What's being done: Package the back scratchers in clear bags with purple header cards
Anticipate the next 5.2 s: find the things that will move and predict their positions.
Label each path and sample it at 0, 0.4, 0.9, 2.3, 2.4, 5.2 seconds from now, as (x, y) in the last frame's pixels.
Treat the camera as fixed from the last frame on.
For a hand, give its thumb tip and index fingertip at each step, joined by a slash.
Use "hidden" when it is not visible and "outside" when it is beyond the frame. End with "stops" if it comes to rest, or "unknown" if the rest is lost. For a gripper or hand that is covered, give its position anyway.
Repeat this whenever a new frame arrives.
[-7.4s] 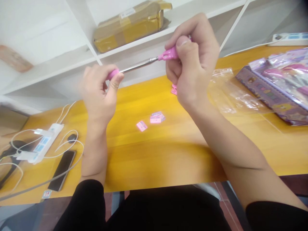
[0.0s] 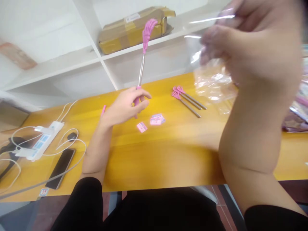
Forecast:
pink telescopic back scratcher: (141, 74) (155, 94) (157, 85) (166, 90) (168, 88) hidden
clear plastic bag: (212, 67) (152, 88) (144, 85) (101, 66) (101, 66) (121, 72)
left hand: (146, 102)/(151, 101) (162, 110)/(163, 111) (162, 116)/(159, 120) (101, 57)/(112, 75) (104, 59)/(112, 74) (120, 70)/(129, 82)
right hand: (200, 40)/(222, 32) (148, 82)/(156, 76) (149, 95)/(132, 56) (167, 98)/(161, 106) (167, 92)/(160, 104) unknown

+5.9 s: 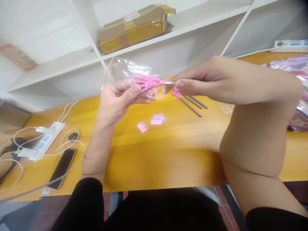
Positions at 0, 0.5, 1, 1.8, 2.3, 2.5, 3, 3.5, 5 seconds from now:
pink telescopic back scratcher: (173, 83) (159, 89) (149, 81) (156, 81) (151, 70) (152, 72) (149, 75) (122, 69) (109, 73)
clear plastic bag: (130, 77) (132, 81) (107, 73) (114, 80) (109, 66) (110, 67) (112, 69) (78, 66) (102, 73)
left hand: (140, 83)/(145, 86) (149, 84)/(151, 82) (95, 54)/(125, 77) (118, 69)/(143, 80) (97, 59)/(118, 65) (98, 58)/(111, 62) (122, 65)/(127, 70) (107, 62)/(111, 64) (115, 64)/(128, 72)
right hand: (174, 86)/(191, 95) (158, 90)/(152, 65) (161, 95)/(172, 99) (167, 89)/(164, 81) unknown

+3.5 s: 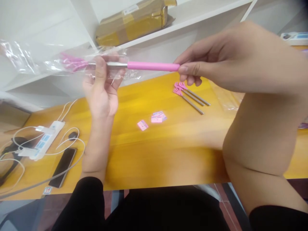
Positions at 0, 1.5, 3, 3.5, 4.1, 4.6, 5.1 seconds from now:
pink telescopic back scratcher: (119, 65) (106, 70) (95, 62) (114, 66) (119, 66) (116, 66) (115, 63)
clear plastic bag: (72, 63) (98, 70) (86, 57) (112, 63) (116, 63) (113, 62) (112, 59)
left hand: (102, 58)/(108, 60) (112, 60)/(126, 69) (142, 75)/(131, 72) (145, 76)/(138, 78) (153, 81)/(146, 84) (159, 99)/(142, 83) (157, 99)/(143, 85)
right hand: (178, 72)/(176, 79) (155, 82)/(159, 75) (151, 88)/(152, 93) (146, 96)/(141, 88) (153, 85)/(154, 87) (150, 85)/(152, 86) (150, 88)/(152, 88)

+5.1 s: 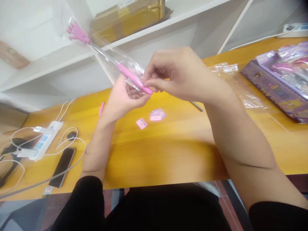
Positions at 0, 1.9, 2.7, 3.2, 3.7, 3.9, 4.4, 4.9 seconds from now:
pink telescopic back scratcher: (110, 59) (144, 106) (144, 106) (145, 108) (146, 109) (146, 109) (146, 109) (148, 113)
clear plastic bag: (106, 55) (140, 78) (140, 77) (143, 79) (143, 80) (143, 79) (144, 81) (149, 87)
pink-purple header card: (155, 117) (155, 117) (155, 117) (155, 117) (155, 117) (156, 117) (156, 113) (157, 109)
pink back scratcher without grip: (195, 105) (195, 105) (189, 99) hidden hidden hidden hidden hidden
left hand: (154, 97)/(140, 82) (151, 81)/(146, 85) (152, 84)/(147, 86) (155, 86)/(146, 82) (155, 85)/(146, 84) (155, 85)/(146, 83) (157, 87)/(146, 86) (157, 97)/(148, 92)
right hand: (147, 85)/(149, 85) (173, 95)/(178, 87) (176, 94)/(184, 91) (161, 111)/(159, 106) (156, 117)/(160, 109) (155, 119)/(158, 111) (154, 116)/(159, 111) (157, 107)/(159, 105)

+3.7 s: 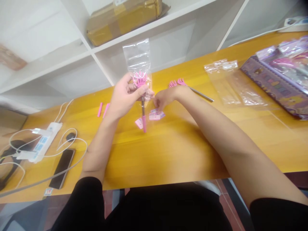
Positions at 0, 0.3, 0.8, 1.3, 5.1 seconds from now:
clear plastic bag: (140, 79) (140, 79) (141, 80) (146, 86) (148, 89)
pink-purple header card: (154, 116) (154, 116) (154, 112) (154, 109) (154, 49)
pile of purple header cards: (159, 114) (159, 114) (159, 114) (160, 110) (157, 101)
left hand: (152, 84)/(143, 83) (152, 85)/(143, 82) (153, 86)/(143, 85) (154, 96)/(145, 92) (153, 101)/(142, 63)
right hand: (154, 116)/(158, 108) (154, 118)/(157, 110) (153, 116)/(158, 110) (155, 107)/(158, 104) (171, 44)/(148, 53)

